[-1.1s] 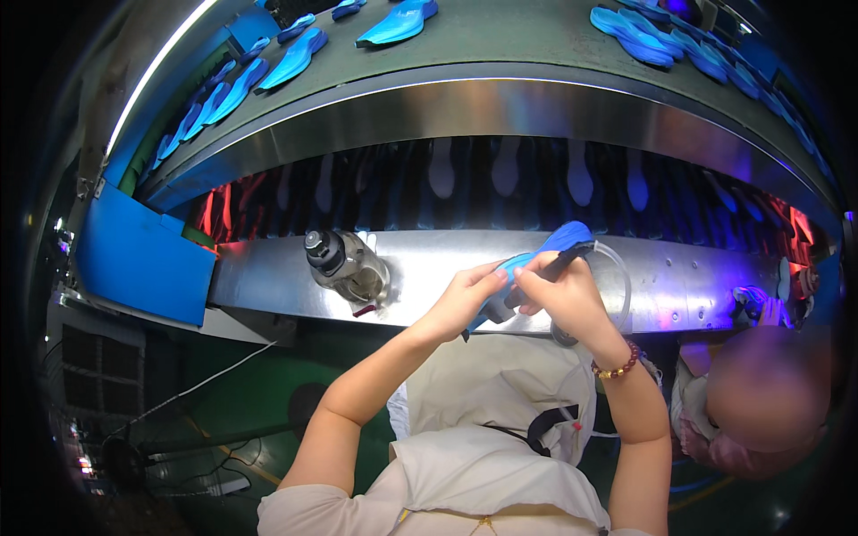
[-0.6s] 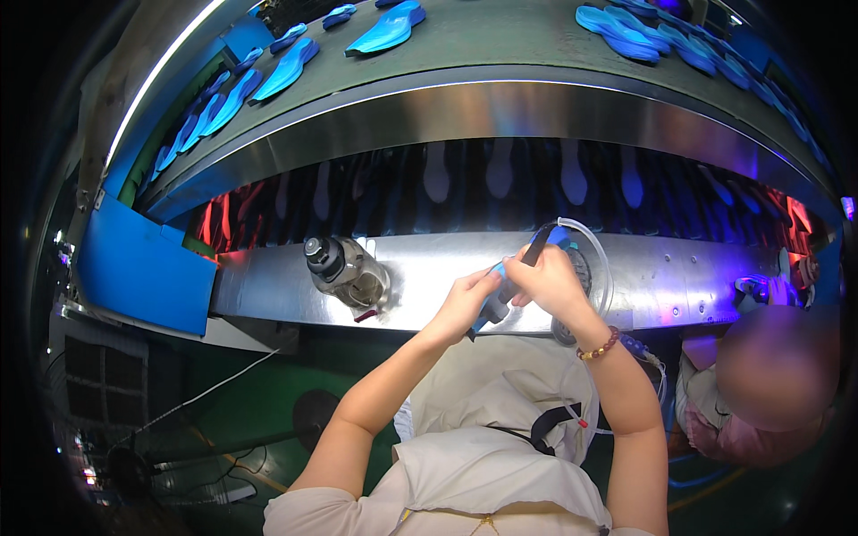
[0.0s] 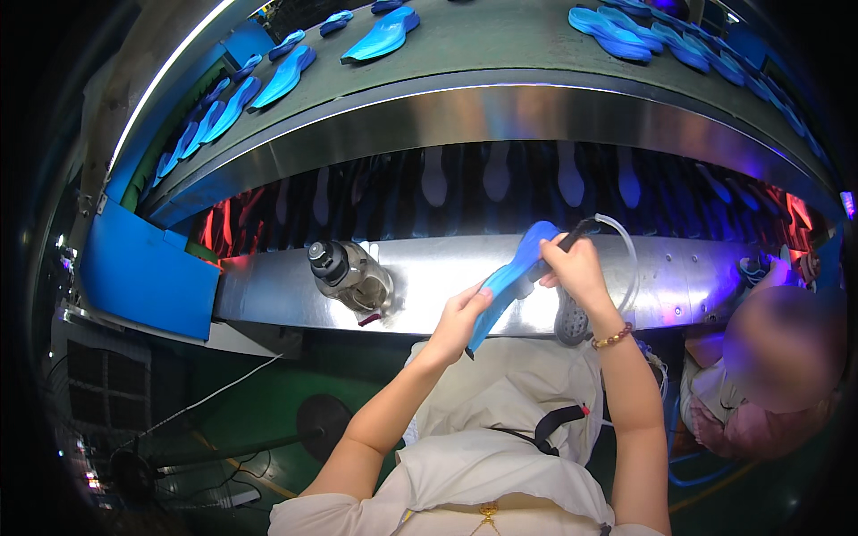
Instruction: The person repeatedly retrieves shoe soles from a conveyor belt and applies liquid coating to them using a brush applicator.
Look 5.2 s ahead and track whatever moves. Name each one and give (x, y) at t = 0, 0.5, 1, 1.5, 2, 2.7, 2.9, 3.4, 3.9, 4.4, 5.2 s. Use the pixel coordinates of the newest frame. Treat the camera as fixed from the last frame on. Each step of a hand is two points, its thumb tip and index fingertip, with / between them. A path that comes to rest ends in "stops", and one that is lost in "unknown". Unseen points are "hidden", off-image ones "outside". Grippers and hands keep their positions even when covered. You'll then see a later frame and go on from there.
blue shoe sole: (511, 284) (501, 283) (487, 261) (506, 261) (495, 49) (464, 33) stops
blue shoe sole: (610, 35) (610, 35) (610, 35) (610, 35) (610, 35) (627, 44) (593, 79) (527, 291) (521, 295) (518, 295) (478, 248)
black brush applicator with tube: (563, 247) (528, 297) (530, 296) (560, 290) (624, 303) (638, 321) (638, 313) (586, 291) (537, 287) (564, 309) (576, 322)
left hand: (486, 288)/(497, 281) (481, 281)/(502, 278) (457, 264)/(483, 263) (460, 263)/(499, 261) (443, 67)/(489, 56) (621, 73)/(600, 64) (544, 113)/(538, 102) (474, 272)/(541, 276) (468, 277)/(521, 269) (460, 270)/(525, 266) (401, 255)/(489, 231)
right hand: (540, 241)/(542, 259) (515, 286)/(521, 266) (533, 301)/(521, 284) (570, 290)/(554, 287) (662, 306)/(633, 285) (634, 321)/(636, 307) (639, 316)/(639, 303) (589, 296)/(581, 281) (527, 286)/(527, 271) (548, 318)/(540, 300) (565, 337)/(561, 320)

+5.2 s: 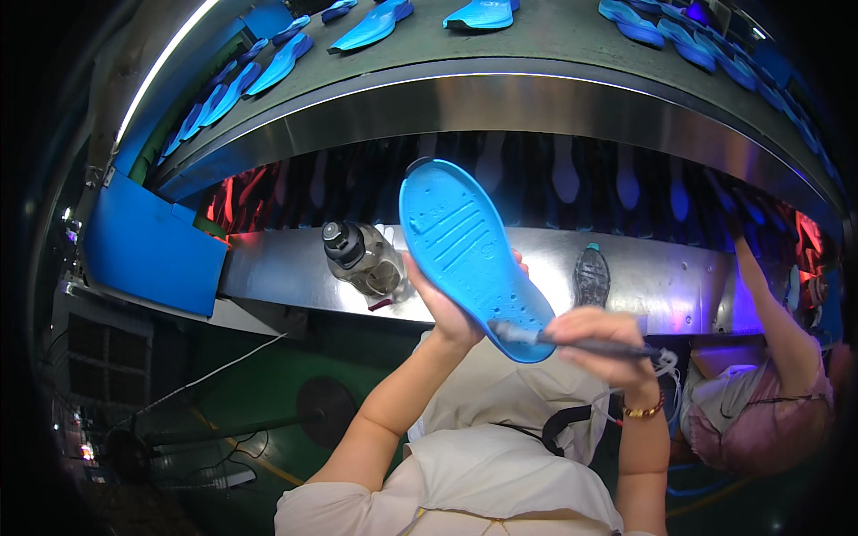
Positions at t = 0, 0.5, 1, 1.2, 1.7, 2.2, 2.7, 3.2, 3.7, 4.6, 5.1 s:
blue shoe sole: (475, 260) (528, 230) (551, 328) (536, 324) (503, 305) (480, 287) (470, 271) (510, 235) (521, 213) (538, 320) (540, 293)
black brush applicator with tube: (576, 343) (568, 352) (591, 368) (602, 346) (604, 371) (549, 399) (562, 352) (557, 363) (572, 338) (603, 358) (582, 336)
left hand: (397, 255)/(493, 234) (465, 271)/(512, 252) (522, 302)/(539, 318) (508, 295)/(533, 311) (435, 265)/(484, 273) (428, 257)/(505, 254) (401, 241)/(489, 228) (462, 260)/(509, 246) (464, 235)/(516, 227) (522, 291)/(533, 310) (502, 278)/(531, 283)
right hand: (563, 357)/(560, 340) (563, 364)/(554, 341) (586, 379)/(573, 367) (590, 368)/(579, 355) (594, 379)/(592, 357) (544, 390)/(536, 382) (554, 371)/(549, 355) (554, 361)/(552, 339) (558, 358)/(553, 337) (602, 367)/(587, 357) (585, 342)/(572, 325)

